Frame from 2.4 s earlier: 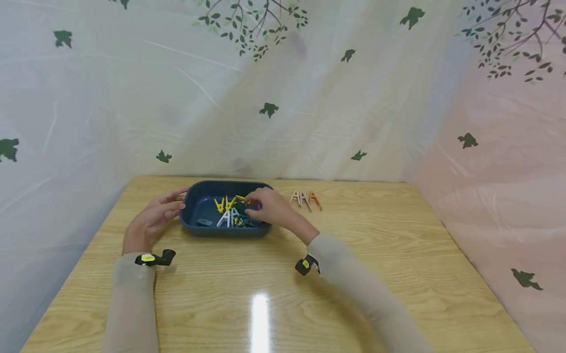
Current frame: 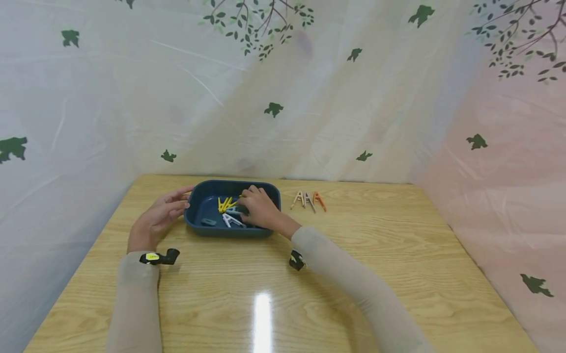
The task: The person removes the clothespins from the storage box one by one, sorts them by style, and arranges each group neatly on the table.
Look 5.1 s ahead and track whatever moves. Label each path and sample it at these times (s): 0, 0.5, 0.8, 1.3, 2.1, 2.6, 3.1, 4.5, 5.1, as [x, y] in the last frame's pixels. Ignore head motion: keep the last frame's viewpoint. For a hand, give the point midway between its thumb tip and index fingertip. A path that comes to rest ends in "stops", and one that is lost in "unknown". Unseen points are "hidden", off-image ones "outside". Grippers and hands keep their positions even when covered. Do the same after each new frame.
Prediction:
light blue clothespin: [233, 210] [230, 202] [231, 200] [254, 187] [321, 190] [330, 197] [330, 198] stops
right hand: [239, 210] [236, 203] [238, 202] [262, 188] [325, 193] [334, 199] [334, 200] [331, 203] [328, 200]

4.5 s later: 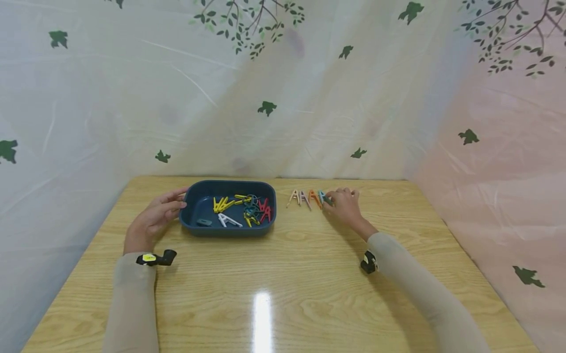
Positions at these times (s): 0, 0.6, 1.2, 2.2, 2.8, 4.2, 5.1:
white clothespin: [227, 221] [227, 221] [227, 221] [227, 221] [227, 221] [226, 220] [225, 208]
right hand: [326, 201] [323, 198] [300, 188] [240, 201] [236, 219] [240, 217] [241, 208]

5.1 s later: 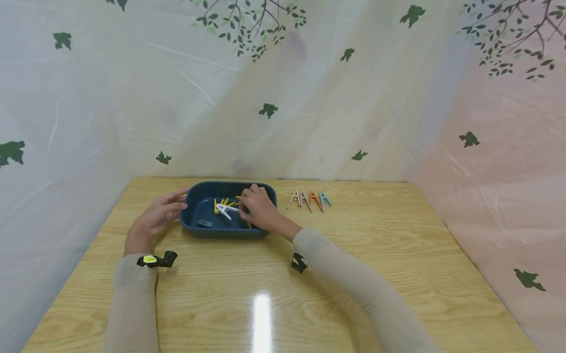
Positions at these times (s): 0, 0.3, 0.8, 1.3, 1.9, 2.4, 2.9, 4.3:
white clothespin: [226, 210] [225, 207] [227, 202] [237, 202] [260, 199] [282, 193] [308, 189] [336, 198]
right hand: [242, 209] [241, 207] [244, 203] [254, 202] [276, 200] [298, 197] [322, 194] [349, 203]

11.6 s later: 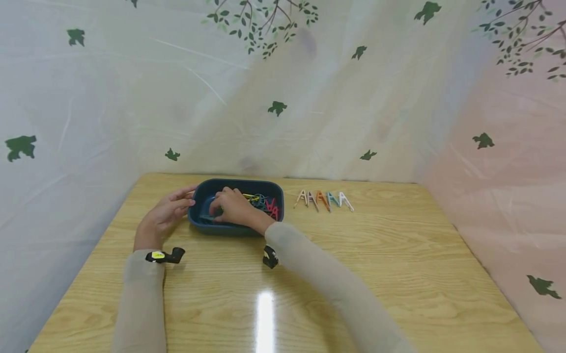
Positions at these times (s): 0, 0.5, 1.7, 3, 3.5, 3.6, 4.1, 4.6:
dark teal clothespin: [210, 218] [215, 218] [242, 217] [265, 207] [292, 198] [297, 198] [323, 191] [349, 192]
right hand: [213, 219] [219, 213] [246, 209] [278, 202] [300, 194] [305, 193] [332, 189] [357, 190]

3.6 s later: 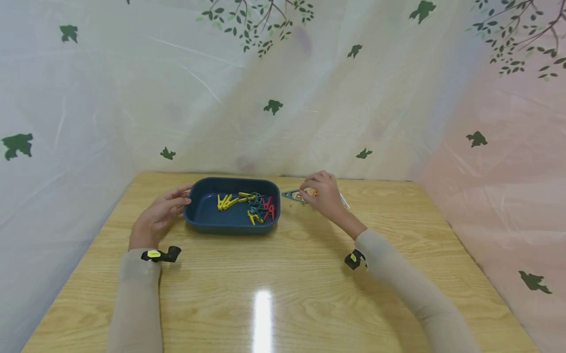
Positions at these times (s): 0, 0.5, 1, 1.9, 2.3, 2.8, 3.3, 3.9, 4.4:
dark teal clothespin: [294, 196] [320, 189] [346, 191] [354, 196] stops
right hand: [301, 191] [328, 187] [353, 188] [363, 194] [363, 196] [364, 197] [363, 201] [361, 205] [359, 205]

